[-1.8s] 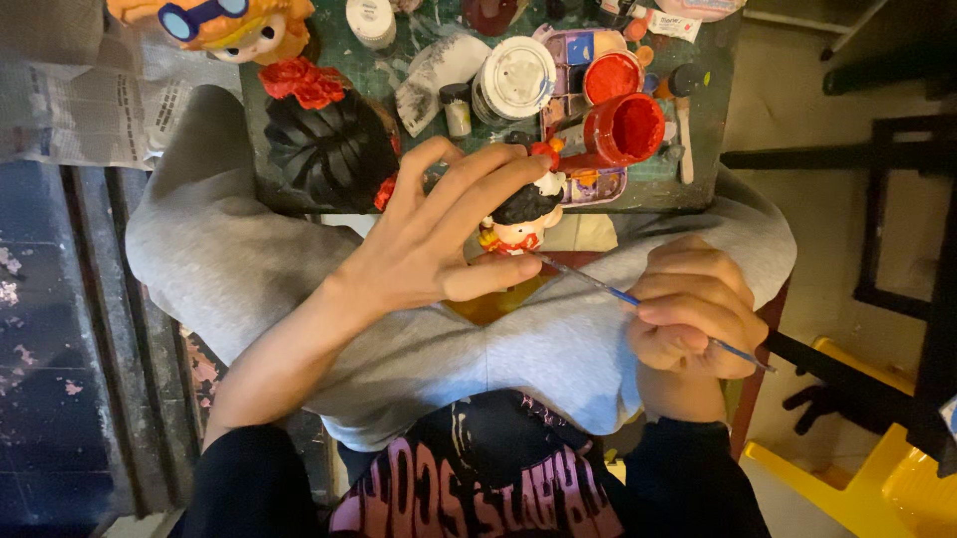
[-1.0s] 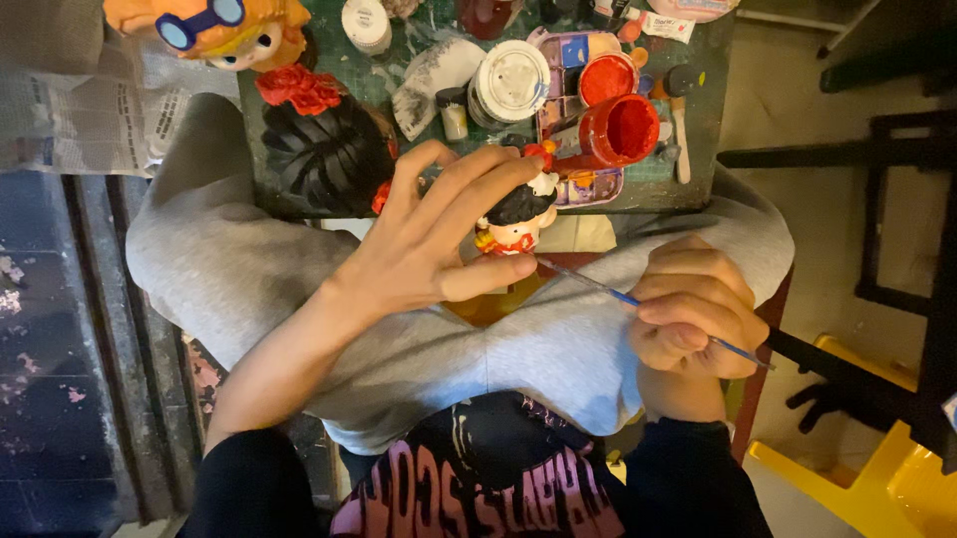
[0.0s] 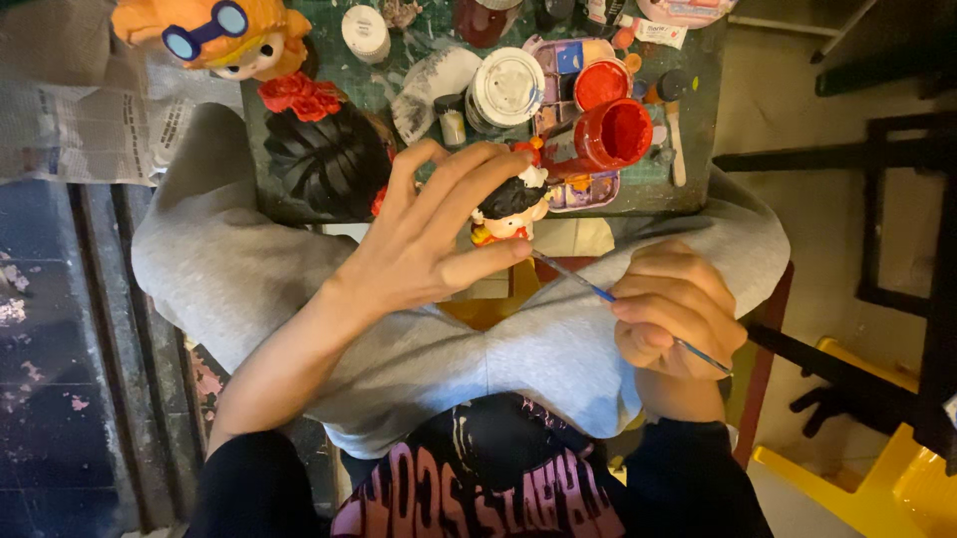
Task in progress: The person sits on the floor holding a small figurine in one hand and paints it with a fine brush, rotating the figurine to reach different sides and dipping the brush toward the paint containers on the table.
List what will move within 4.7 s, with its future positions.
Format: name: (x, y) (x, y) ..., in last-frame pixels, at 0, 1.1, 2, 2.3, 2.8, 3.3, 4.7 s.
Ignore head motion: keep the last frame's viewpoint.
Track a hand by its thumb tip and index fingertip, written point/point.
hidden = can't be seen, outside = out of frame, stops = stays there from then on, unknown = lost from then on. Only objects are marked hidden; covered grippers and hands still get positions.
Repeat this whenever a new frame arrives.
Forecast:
fine blue paintbrush: (622, 303) (618, 288) (615, 302) (617, 298) (617, 302) (657, 273) (645, 312)
left hand: (513, 243)/(533, 238) (506, 243)/(545, 239) (506, 244)/(545, 241) (509, 246)/(547, 241) (507, 242)/(544, 244) (516, 247)/(530, 239) (516, 249)/(500, 226)
right hand: (645, 338)/(627, 299) (630, 311)/(614, 277) (628, 325)/(613, 287) (629, 323)/(614, 287) (624, 327)/(614, 292) (704, 297)/(669, 267) (682, 353)/(646, 311)

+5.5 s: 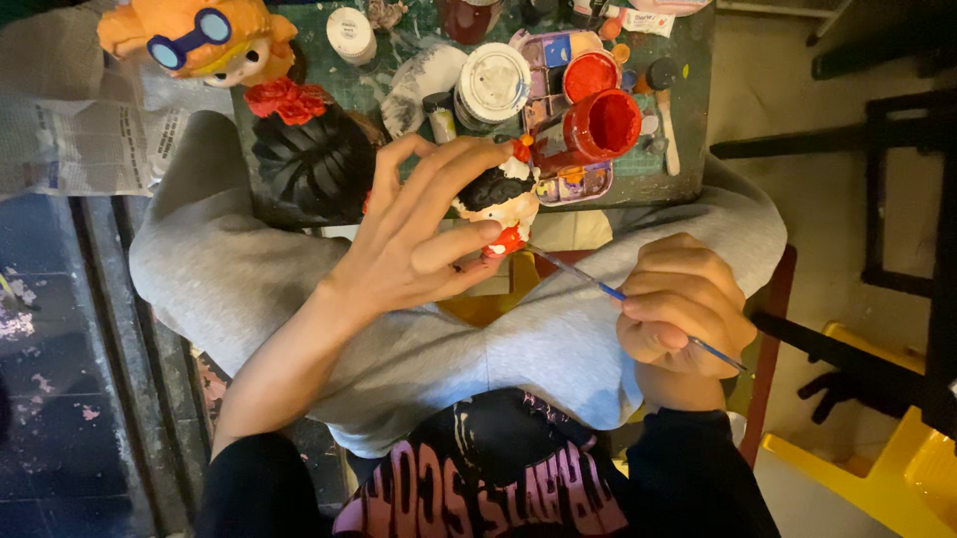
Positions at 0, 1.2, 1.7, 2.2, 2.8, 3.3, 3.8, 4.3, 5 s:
small black-haired figurine in red: (501, 197) (507, 208) (517, 222) (514, 226) (514, 226) (513, 226) (513, 226) (513, 226) (496, 212)
fine blue paintbrush: (632, 303) (659, 250) (642, 185) (626, 182) (630, 192) (635, 191) (648, 210) (640, 221) (788, 217)
left hand: (509, 246)/(488, 225) (510, 251)/(493, 244) (517, 278)/(500, 226) (512, 281)/(495, 228) (513, 280)/(500, 225) (510, 281)/(495, 228) (514, 282)/(500, 226) (510, 282)/(498, 230) (498, 260)/(472, 213)
right hand: (662, 337)/(635, 302) (726, 248)/(691, 246) (681, 159)/(646, 185) (655, 146)/(625, 177) (661, 161)/(631, 186) (671, 164)/(632, 184) (693, 202)/(642, 208) (672, 207)/(631, 208) (829, 220)/(794, 215)

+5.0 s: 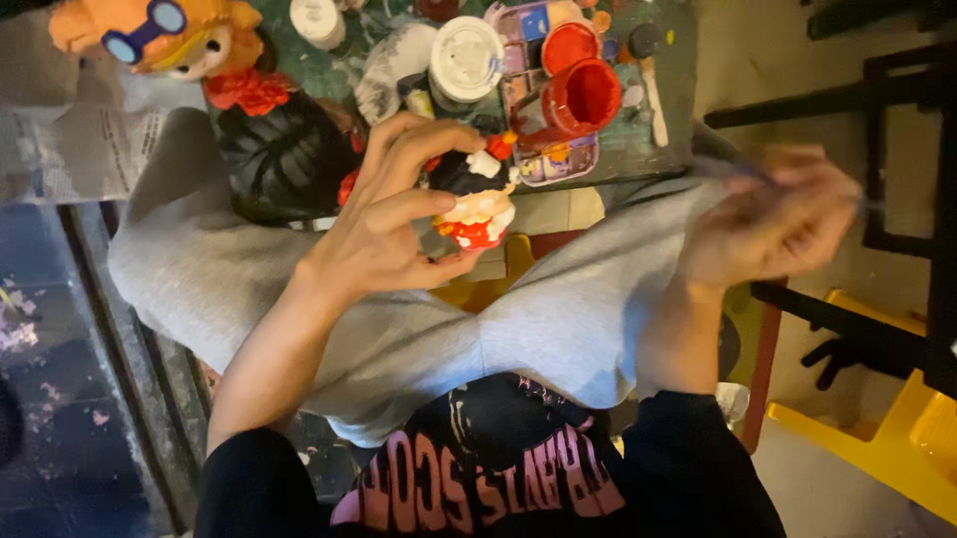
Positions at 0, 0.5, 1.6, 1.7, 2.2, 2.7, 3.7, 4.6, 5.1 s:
small black-haired figurine in red: (476, 194) (477, 193) (474, 200) (473, 199) (476, 193) (480, 195) (478, 196) (480, 209) (491, 212)
fine blue paintbrush: (778, 182) (631, 121) (716, 94) (720, 98) (656, 264) (629, 247) (640, 246) (659, 126) (612, 139)
left hand: (484, 244)/(448, 197) (491, 245)/(455, 184) (485, 242)/(456, 192) (483, 240)/(457, 189) (493, 238)/(450, 218) (495, 232)/(469, 227) (493, 236)/(465, 231) (487, 255)/(477, 235) (489, 260)/(499, 231)
right hand: (819, 183)/(784, 180) (611, 108)/(615, 107) (788, 77)/(736, 94) (800, 81)/(747, 98) (730, 294)/(691, 264) (690, 264)/(647, 246) (698, 256)/(655, 239) (688, 119)/(676, 136) (592, 135)/(599, 119)

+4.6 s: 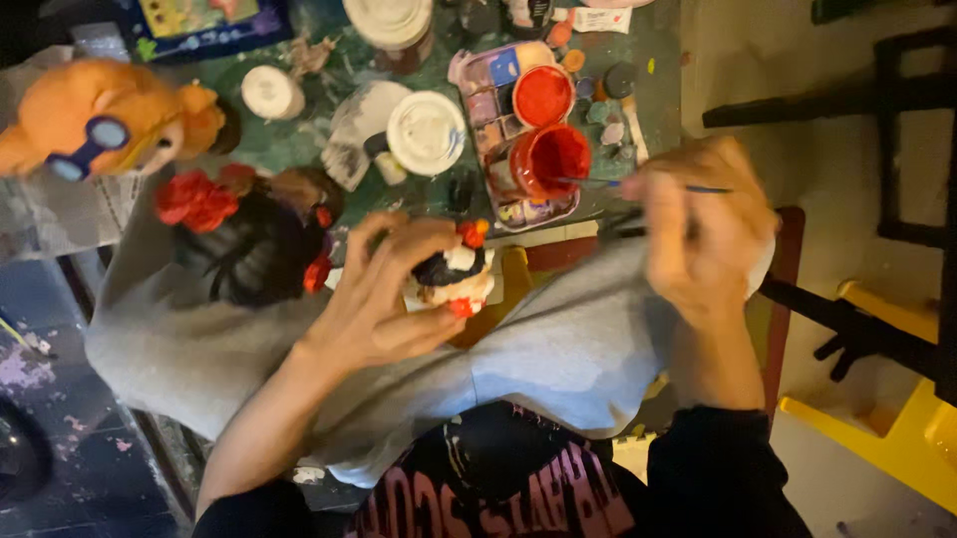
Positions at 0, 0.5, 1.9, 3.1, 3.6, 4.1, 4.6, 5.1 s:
small black-haired figurine in red: (456, 273) (468, 273) (440, 253) (437, 252) (438, 267) (445, 282) (448, 283) (448, 274)
fine blue paintbrush: (636, 184) (589, 192) (601, 363) (616, 363) (665, 329) (670, 328) (656, 339) (637, 378)
left hand: (468, 313)/(451, 309) (471, 317)/(474, 302) (474, 272)/(413, 313) (479, 294)/(396, 286) (492, 299)/(374, 288) (488, 324)/(367, 267) (489, 326)/(373, 273) (491, 313)/(383, 279)
right hand: (665, 178)/(654, 193) (569, 188)/(574, 172) (632, 421)/(640, 370) (642, 408)/(656, 373) (722, 368)/(711, 324) (742, 371)/(715, 324) (721, 384)/(693, 331) (695, 449)/(662, 378)

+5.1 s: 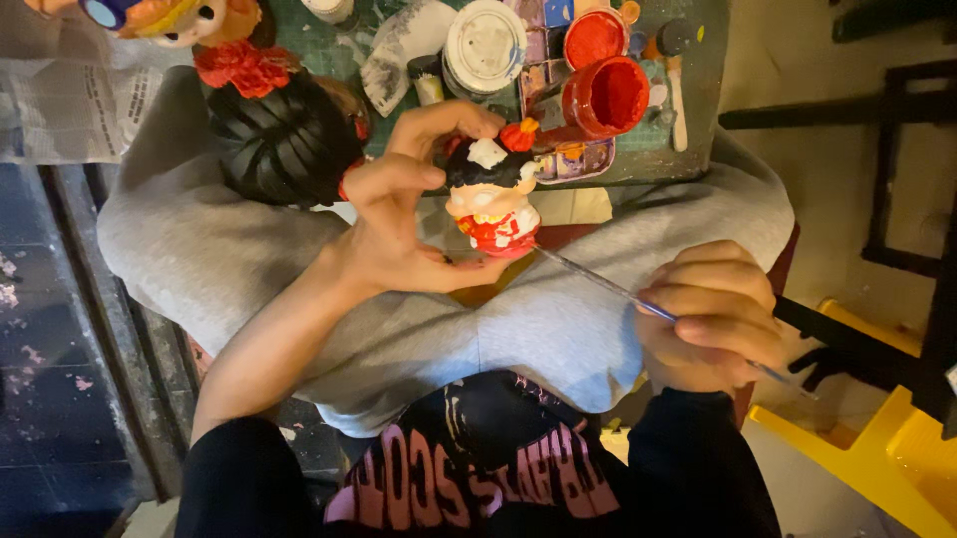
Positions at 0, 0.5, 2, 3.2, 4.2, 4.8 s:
fine blue paintbrush: (670, 318) (662, 311) (654, 300) (650, 297) (621, 312) (600, 302)
left hand: (521, 248)/(435, 174) (516, 247)/(447, 192) (505, 246)/(462, 209) (503, 243)/(463, 220) (507, 229)/(497, 209) (505, 231)/(488, 207)
right hand: (727, 386)/(694, 322) (692, 356)/(682, 309) (691, 340)/(665, 296) (684, 341)/(666, 293) (634, 379)/(630, 309) (595, 338)/(601, 292)

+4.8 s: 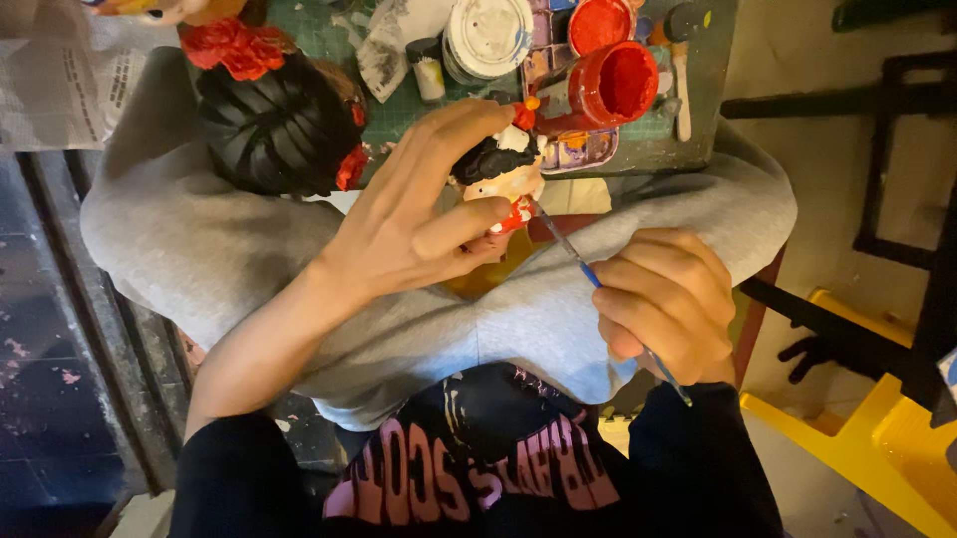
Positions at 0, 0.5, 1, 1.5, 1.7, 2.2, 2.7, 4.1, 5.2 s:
small black-haired figurine in red: (502, 170) (493, 165) (482, 160) (483, 160) (484, 157) (483, 157) (479, 155) (484, 154) (487, 169)
fine blue paintbrush: (607, 296) (603, 289) (561, 294) (555, 284) (583, 258) (630, 222) (603, 251) (648, 200) (632, 295)
left hand: (508, 222)/(492, 198) (509, 218)/(477, 166) (502, 213)/(456, 169) (502, 216)/(465, 174) (501, 215)/(469, 182) (497, 211)/(472, 188) (495, 214)/(459, 162) (494, 213)/(469, 186) (474, 234)/(468, 137)
right hand: (602, 333)/(607, 286) (596, 339)/(606, 288) (526, 329)/(564, 275) (522, 321)/(555, 267) (568, 295)/(578, 253) (649, 240)/(626, 207) (598, 265)/(602, 228) (682, 199)/(647, 182) (668, 361)/(638, 286)

